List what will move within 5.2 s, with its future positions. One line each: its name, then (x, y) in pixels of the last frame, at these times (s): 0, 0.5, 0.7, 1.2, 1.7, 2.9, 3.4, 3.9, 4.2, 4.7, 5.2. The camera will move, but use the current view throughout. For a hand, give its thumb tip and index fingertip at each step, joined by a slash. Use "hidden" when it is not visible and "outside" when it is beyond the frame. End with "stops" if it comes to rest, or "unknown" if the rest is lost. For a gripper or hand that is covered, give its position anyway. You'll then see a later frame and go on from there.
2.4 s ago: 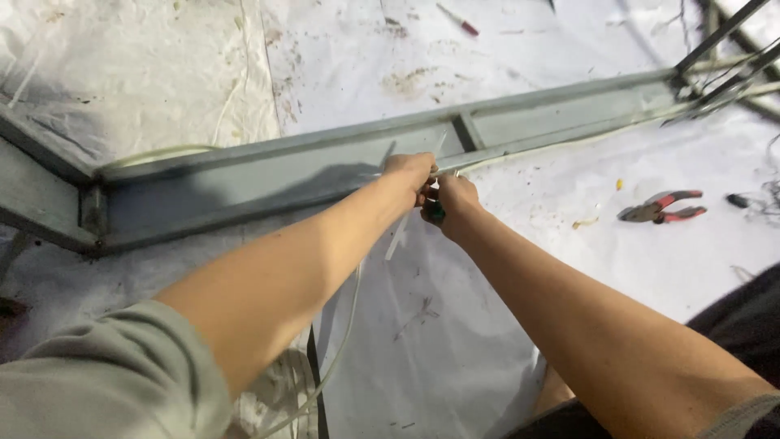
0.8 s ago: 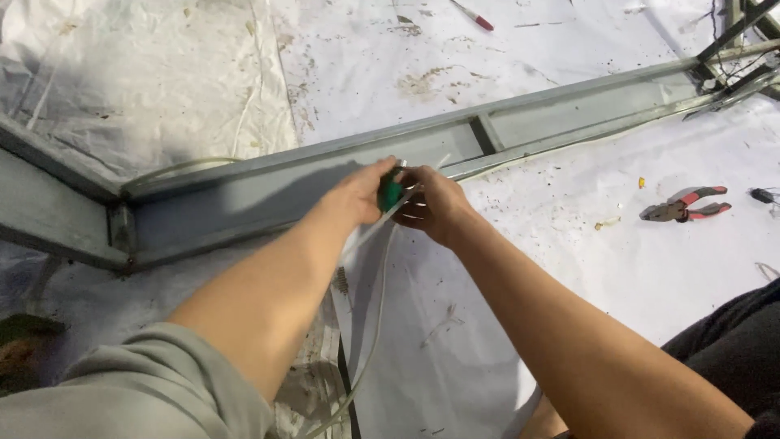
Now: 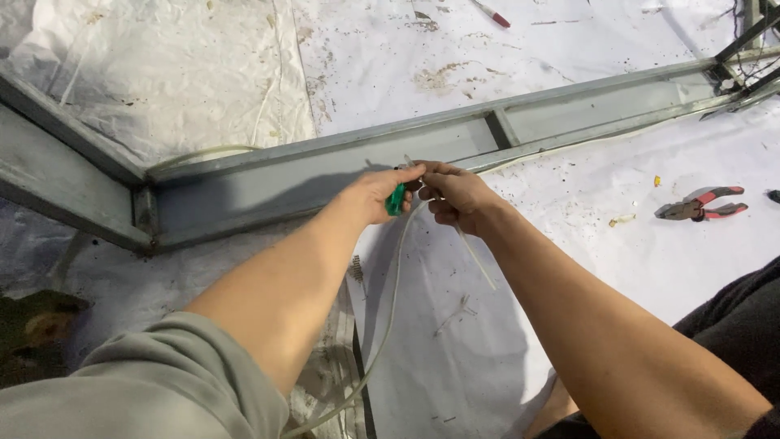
green lighter: (395, 199) (375, 186) (361, 184) (347, 181) (357, 185) (393, 191) (397, 191) (402, 180) stops
translucent hot glue stick: (451, 222) (448, 214) (436, 195) (465, 188) (458, 152) (512, 128) (509, 131) (506, 136) (508, 141) stops
left hand: (424, 164)/(415, 178) (397, 159)/(389, 164) (380, 157)/(373, 161) (360, 151)/(357, 158) (378, 157)/(372, 162) (404, 154)/(403, 189) (404, 161)/(402, 191) (395, 161)/(404, 189) stops
right hand: (423, 174)/(414, 166) (415, 185)/(416, 180) (424, 189)/(426, 194) (453, 182)/(459, 182) (503, 133)/(499, 138) (521, 114)/(500, 126) (517, 119)/(498, 128) (515, 124)/(494, 133) (519, 129)/(497, 137) stops

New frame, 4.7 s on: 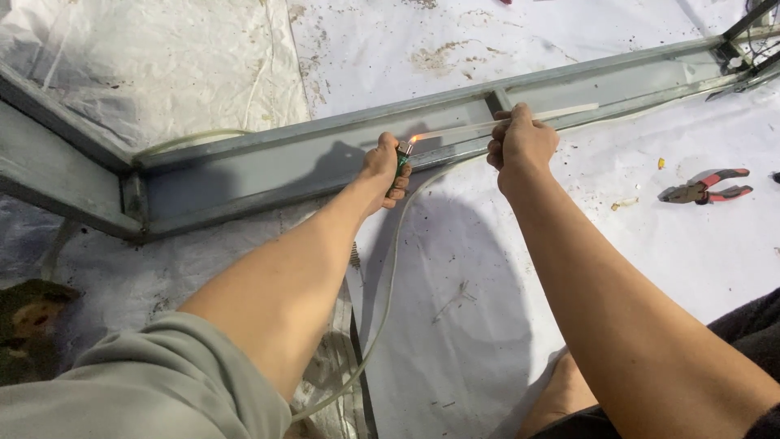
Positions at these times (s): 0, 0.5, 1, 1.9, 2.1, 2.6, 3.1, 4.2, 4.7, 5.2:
green lighter: (401, 162) (401, 164) (399, 164) (398, 166) (398, 167) (399, 167) (400, 167) (389, 180) (292, 270) (292, 270)
translucent hot glue stick: (507, 121) (506, 124) (503, 126) (503, 127) (504, 128) (504, 130) (503, 131) (508, 132) (507, 162) (512, 138)
left hand: (394, 140)/(404, 169) (393, 142)/(403, 169) (391, 143)/(402, 172) (391, 144)/(401, 173) (393, 145)/(401, 172) (394, 145)/(402, 172) (393, 145)/(402, 172) (397, 156)/(393, 185) (396, 216)/(372, 214) (401, 202)/(406, 207)
right hand: (518, 109)/(496, 117) (515, 113)/(494, 120) (514, 117)/(494, 124) (513, 117)/(493, 124) (516, 115)/(494, 124) (516, 119)/(495, 126) (515, 120)/(496, 127) (521, 124)/(500, 129) (521, 153)/(503, 158) (519, 131)/(507, 141)

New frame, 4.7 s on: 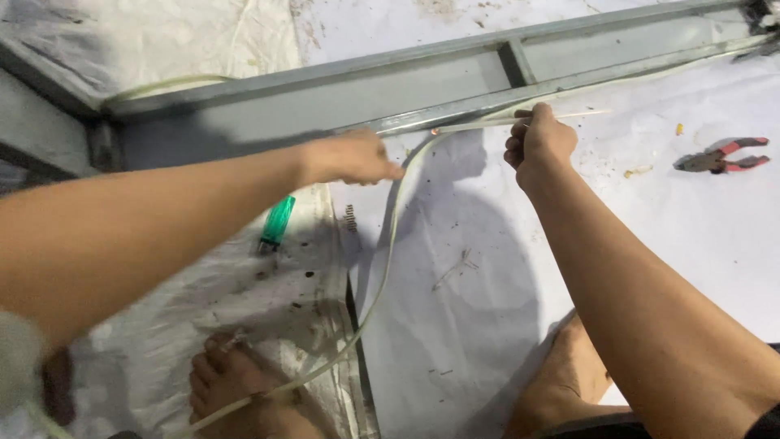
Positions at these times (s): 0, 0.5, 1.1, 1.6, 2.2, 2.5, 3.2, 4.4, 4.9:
translucent hot glue stick: (522, 121) (531, 90) (516, 78) (521, 87) (524, 91) (521, 97) (519, 97) (520, 106) (521, 99)
long white cable: (396, 205) (383, 199) (365, 196) stops
left hand: (398, 178)/(370, 176) (404, 162)/(408, 168) (406, 155)/(409, 151) (407, 152)/(410, 153) (408, 153)/(409, 154) (410, 153)/(410, 154) (409, 151)/(409, 154) (408, 152)/(402, 153) (408, 151)/(401, 152)
right hand: (538, 110)/(517, 116) (540, 83)/(525, 94) (526, 56)/(500, 80) (527, 66)/(503, 91) (530, 71)/(507, 95) (527, 76)/(505, 101) (523, 77)/(503, 103) (507, 97)/(505, 109) (510, 96)/(508, 99)

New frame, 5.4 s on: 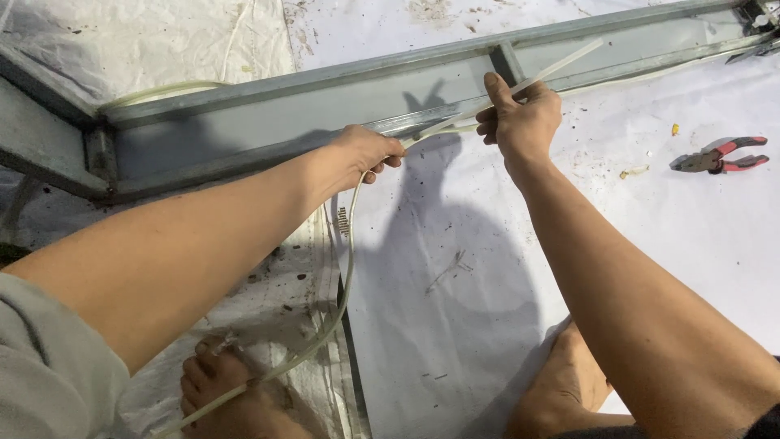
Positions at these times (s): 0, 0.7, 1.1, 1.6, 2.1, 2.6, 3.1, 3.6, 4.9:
translucent hot glue stick: (513, 93) (504, 77) (501, 76) (485, 71) (489, 69) (515, 88) (470, 133) (443, 162) (442, 152)
long white cable: (356, 191) (355, 192) (355, 191) (355, 193) (345, 197) (349, 201) (345, 209) (336, 214) (340, 202)
left hand: (400, 154)/(400, 156) (399, 156)/(399, 155) (398, 154)/(398, 153) (395, 151)/(393, 157) (381, 137)/(370, 153) stops
right hand: (490, 71)/(498, 93) (486, 68)/(485, 93) (486, 70)/(484, 88) (462, 81)/(456, 103) (464, 81)/(455, 98) (516, 60)/(501, 91) (457, 142)/(457, 146) (427, 143)/(424, 145) (426, 125)/(427, 136)

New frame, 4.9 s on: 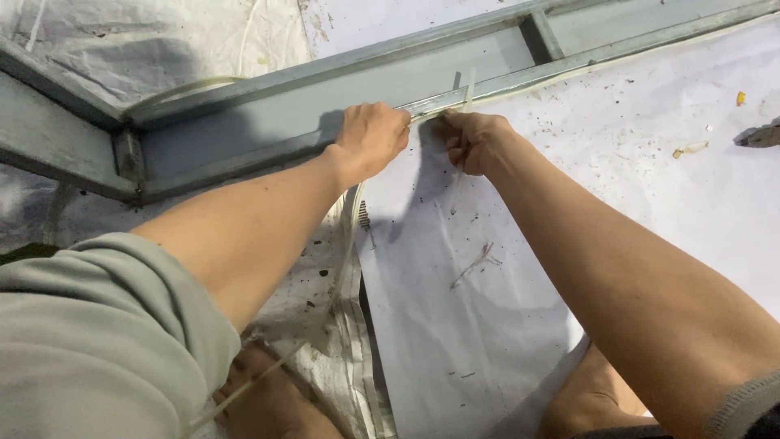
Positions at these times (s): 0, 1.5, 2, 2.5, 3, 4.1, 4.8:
translucent hot glue stick: (464, 138) (487, 117) (482, 120) (468, 133) (469, 130) (469, 128) (468, 135)
left hand: (401, 127)/(390, 140) (395, 128)/(380, 140) (399, 131)/(377, 138) (401, 131)/(380, 134) (401, 132)/(380, 133) (412, 128)/(394, 116) (415, 123)/(399, 111)
right hand: (445, 110)/(447, 122) (466, 88)/(470, 94) (471, 106)/(471, 108) (422, 123)/(466, 118) (422, 130)/(488, 106) (427, 126)/(489, 104) (451, 137)/(496, 102)

